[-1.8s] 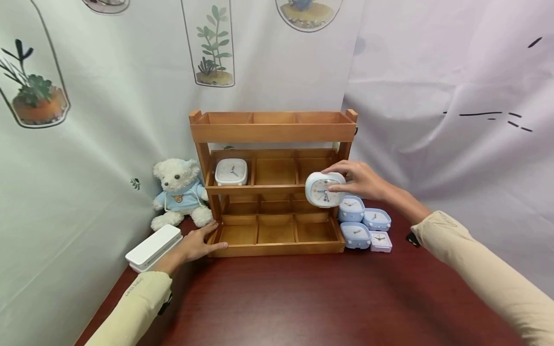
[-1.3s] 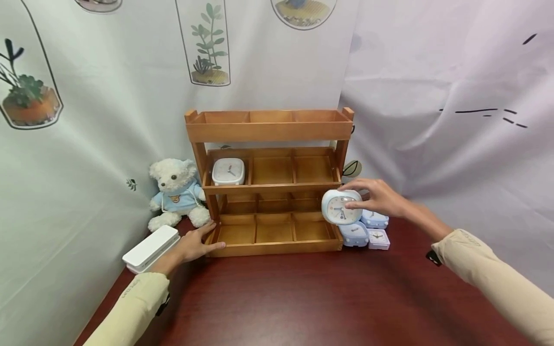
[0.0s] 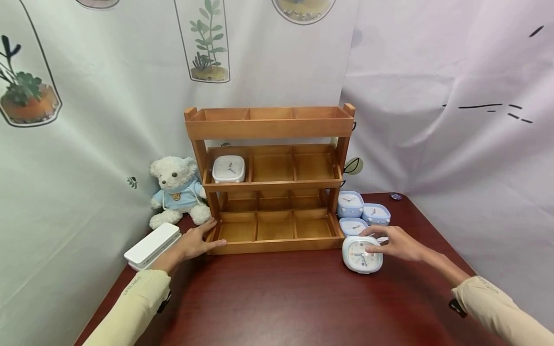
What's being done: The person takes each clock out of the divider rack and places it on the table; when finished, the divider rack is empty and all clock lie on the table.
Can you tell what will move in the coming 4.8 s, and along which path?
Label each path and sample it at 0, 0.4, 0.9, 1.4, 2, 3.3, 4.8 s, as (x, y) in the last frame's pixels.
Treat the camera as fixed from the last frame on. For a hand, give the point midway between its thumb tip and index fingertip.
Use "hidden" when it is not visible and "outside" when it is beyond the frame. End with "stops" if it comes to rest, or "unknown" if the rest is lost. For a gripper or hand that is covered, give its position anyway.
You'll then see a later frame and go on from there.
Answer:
pale blue oval alarm clock: (362, 255) (362, 260) (363, 264) (362, 264) (360, 259) (350, 260) (350, 260)
right hand: (362, 247) (363, 249) (363, 253) (362, 262) (361, 259) (306, 197) (221, 170)

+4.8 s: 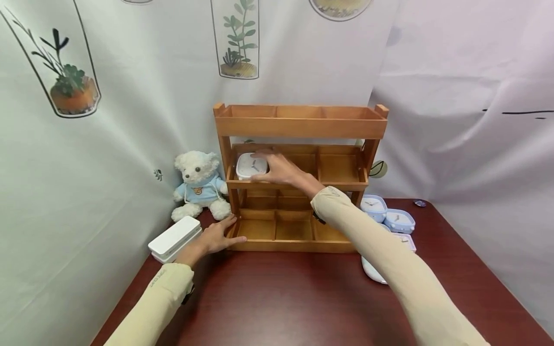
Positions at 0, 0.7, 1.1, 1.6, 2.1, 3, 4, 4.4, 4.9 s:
white square alarm clock: (252, 166) (251, 165) (251, 164) (255, 161) (265, 165) (321, 185) (391, 219) (415, 241) (424, 263)
right hand: (246, 168) (245, 166) (245, 166) (250, 164) (262, 167) (321, 189) (395, 227) (418, 248) (427, 269)

